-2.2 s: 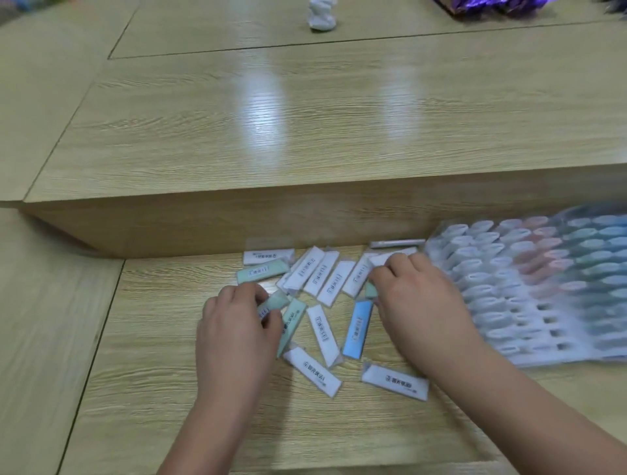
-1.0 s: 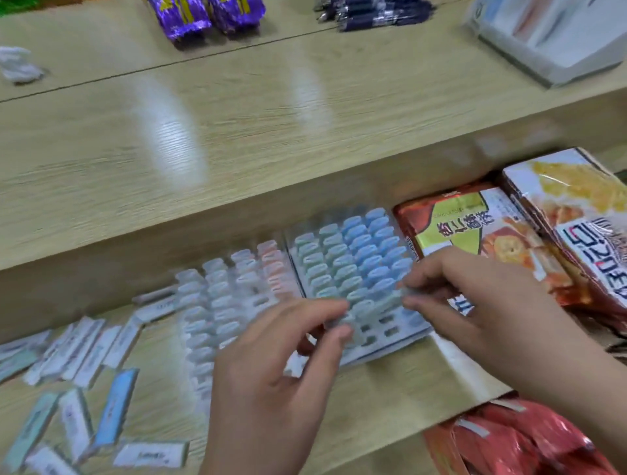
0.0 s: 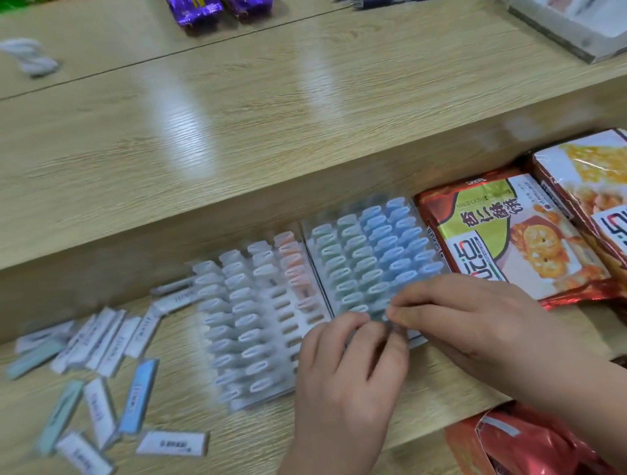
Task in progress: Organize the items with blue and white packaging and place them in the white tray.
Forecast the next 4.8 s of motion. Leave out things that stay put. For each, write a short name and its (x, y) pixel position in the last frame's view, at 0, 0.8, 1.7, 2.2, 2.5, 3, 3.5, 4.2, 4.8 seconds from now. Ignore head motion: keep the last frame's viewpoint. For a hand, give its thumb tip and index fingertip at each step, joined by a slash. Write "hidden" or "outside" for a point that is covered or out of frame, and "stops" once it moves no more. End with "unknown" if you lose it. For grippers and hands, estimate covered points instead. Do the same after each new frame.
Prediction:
green flat packet: (60, 416) (55, 418) (144, 345) (393, 293) (400, 295) (383, 315) (404, 295) (408, 279) (424, 296)
blue flat packet: (137, 396) (137, 396) (261, 278) (429, 276) (414, 278) hidden hidden hidden hidden
left hand: (386, 334)/(392, 328) (31, 436)/(25, 413) (94, 362)/(72, 315) (396, 299)/(398, 285) (407, 295)/(411, 278) (406, 305)/(410, 292) (430, 298)/(407, 278) (342, 293)/(352, 274) (388, 331)/(376, 293)
right hand: (418, 312)/(395, 308) (119, 396)/(97, 367) (274, 285)/(245, 238) (455, 271)/(449, 257) (429, 279)/(419, 268) (422, 287)/(406, 276) (425, 293)/(412, 274) (428, 257)/(427, 246) (435, 272)/(419, 263)

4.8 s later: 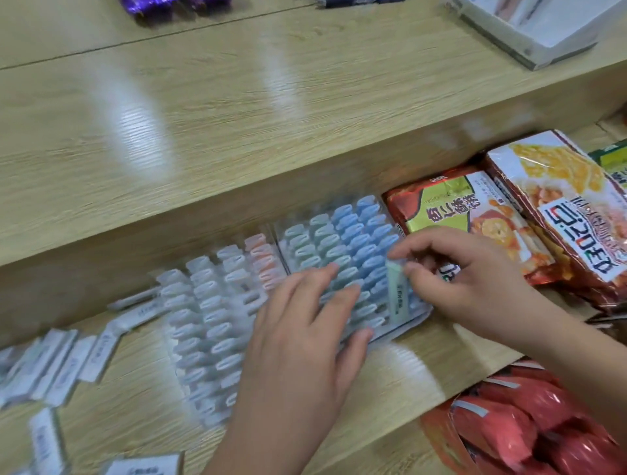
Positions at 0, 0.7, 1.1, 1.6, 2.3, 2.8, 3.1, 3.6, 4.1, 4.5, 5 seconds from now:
green flat packet: (397, 291) (387, 308) hidden hidden hidden hidden hidden hidden hidden hidden hidden
green flat packet: outside outside outside (4, 376) (9, 365) (195, 332) (205, 321) (215, 320) (348, 268) (402, 289) (384, 299)
white flat packet: (37, 364) (37, 364) (37, 364) (3, 387) (47, 348) (265, 320) (232, 290) (237, 281) hidden hidden hidden
left hand: (365, 328)/(351, 291) (366, 328)/(352, 290) (119, 362)/(125, 324) outside outside (173, 363)/(177, 340) (191, 349)/(192, 331) (189, 351)/(200, 332) (333, 297)/(331, 264) (364, 330)/(357, 281) (362, 335)/(357, 281)
right hand: (406, 267)/(392, 260) (408, 293)/(397, 296) (197, 331)/(186, 322) (36, 383)/outside (24, 358)/outside (270, 324)/(260, 310) (237, 286)/(241, 275) (242, 294)/(241, 289) (365, 248)/(356, 234) (428, 285)/(419, 277) (408, 299)/(390, 288)

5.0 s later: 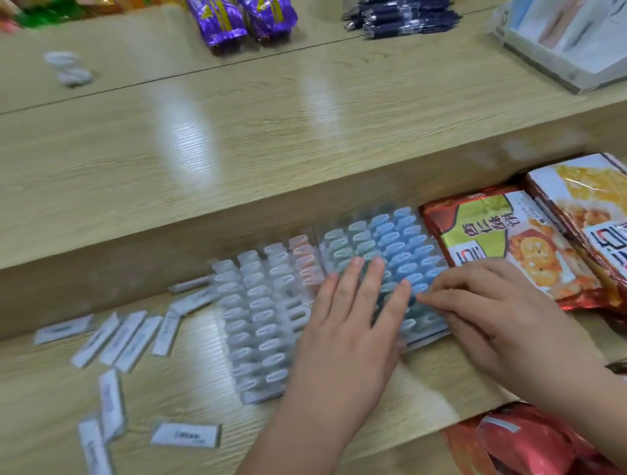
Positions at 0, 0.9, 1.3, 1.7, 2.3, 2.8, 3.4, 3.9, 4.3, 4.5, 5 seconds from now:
white flat packet: (94, 446) (83, 435) (68, 395) (208, 323) (279, 290) (281, 282) (284, 286) (284, 284) (285, 281) (285, 285) hidden
white flat packet: (185, 435) (208, 400) (181, 399) (348, 288) (308, 299) (306, 302) (308, 299) (306, 306) (307, 308) (308, 311) hidden
left hand: (393, 336)/(390, 286) (104, 448)/(82, 441) (62, 423)/(76, 380) (233, 331)/(228, 292) (288, 286)/(285, 273) (282, 283)/(283, 273) (280, 287)/(282, 279) (276, 288)/(279, 279) (279, 284)/(284, 278) (283, 290)/(285, 286) (274, 318)/(282, 265)
right hand: (440, 304)/(422, 294) (196, 449)/(186, 430) (111, 456)/(99, 372) (334, 290)/(337, 270) (301, 312)/(305, 299) (298, 312)/(300, 305) (304, 307)/(300, 302) (302, 312)/(301, 306) (305, 313)/(302, 309) (304, 311)/(303, 309) (301, 305)/(297, 297)

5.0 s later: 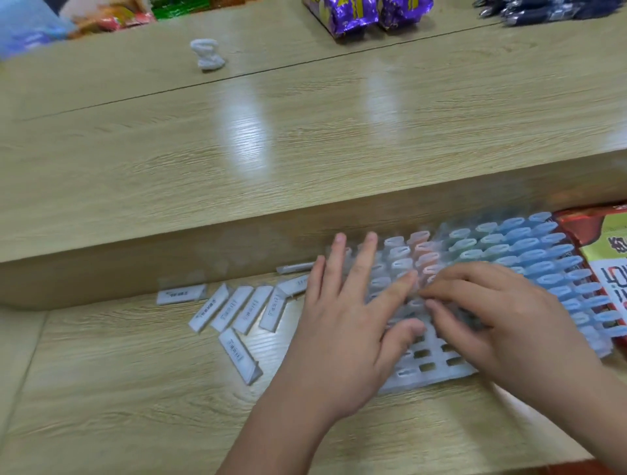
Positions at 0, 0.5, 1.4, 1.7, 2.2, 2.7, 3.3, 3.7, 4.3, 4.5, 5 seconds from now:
white flat packet: (209, 308) (210, 307) (257, 302) (419, 304) (419, 316) (426, 309) hidden hidden hidden hidden hidden
white flat packet: (232, 308) (232, 308) (232, 308) (232, 308) (232, 308) (232, 308) (232, 308) (232, 308) (218, 323) (205, 322) (323, 301)
white flat packet: (273, 309) (273, 309) (273, 309) (273, 309) (273, 309) (273, 309) (273, 309) (273, 309) (279, 312) (277, 340) (422, 312)
white flat packet: (239, 356) (235, 350) (311, 355) (480, 314) (444, 322) hidden hidden hidden hidden hidden hidden
left hand: (420, 313)/(416, 260) (188, 325)/(185, 305) (270, 305)/(268, 296) (432, 325)/(438, 308) (428, 325)/(432, 308) (433, 318)/(431, 312) (414, 307)/(422, 302) (265, 313)/(275, 296) (210, 332)/(210, 330) (205, 332)/(199, 326) (323, 293)/(315, 266)
right hand: (432, 304)/(425, 294) (219, 366)/(236, 340) (333, 363)/(322, 349) (517, 307)/(505, 271) (470, 332)/(457, 320) (449, 332)/(444, 329) (452, 329)/(431, 324) (323, 342)/(301, 323) (278, 366)/(276, 342) (292, 374)/(281, 348) (450, 319)/(437, 301)

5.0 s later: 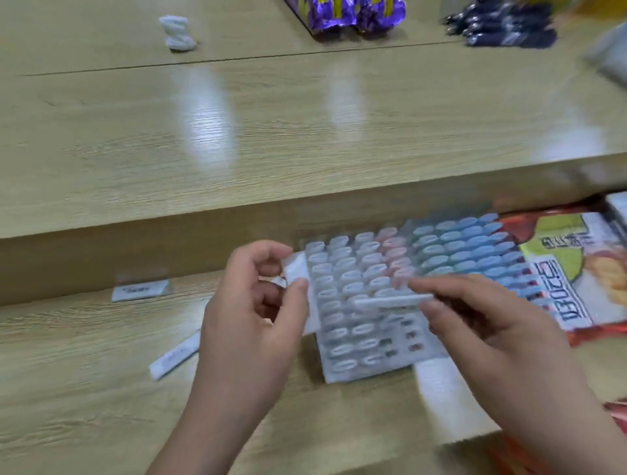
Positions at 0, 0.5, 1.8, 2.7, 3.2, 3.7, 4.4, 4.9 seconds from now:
white flat packet: (302, 292) (408, 296) hidden hidden hidden hidden hidden hidden
white flat packet: (178, 355) (178, 355) (178, 355) (178, 355) (160, 357) (150, 344) (443, 297) (432, 311)
white flat packet: (392, 302) (481, 269) (408, 329) hidden hidden hidden hidden hidden
white flat packet: (273, 281) (273, 281) (273, 281) (244, 311) (228, 327) (215, 332) (444, 288) (423, 295)
left hand: (302, 284)/(295, 258) (401, 286)/(412, 263) (394, 347)/(398, 346) (185, 331)/(179, 305) (145, 361)/(146, 346) (166, 352)/(175, 303) (440, 300)/(438, 289) (428, 316)/(422, 311)
right hand: (418, 307)/(408, 290) (482, 303)/(470, 247) (412, 329)/(406, 320) (228, 309)/(241, 260) (215, 359)/(214, 319) (209, 337)/(202, 323) (450, 289)/(448, 276) (432, 297)/(422, 287)

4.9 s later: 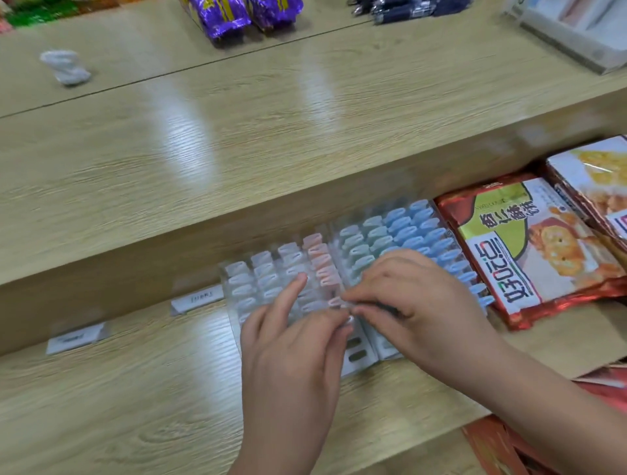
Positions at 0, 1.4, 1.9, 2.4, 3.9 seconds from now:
white flat packet: (75, 339) (88, 375) (70, 417) (164, 362) hidden
white flat packet: (197, 299) (163, 351) (135, 396) (280, 329) hidden
left hand: (346, 327)/(346, 320) (70, 404)/(78, 385) (69, 427)/(80, 402) (157, 363)/(152, 336) (328, 383)/(357, 352)
right hand: (351, 305)/(343, 294) (179, 392)/(171, 359) (119, 406)/(98, 397) (257, 333)/(253, 320) (398, 353)/(364, 333)

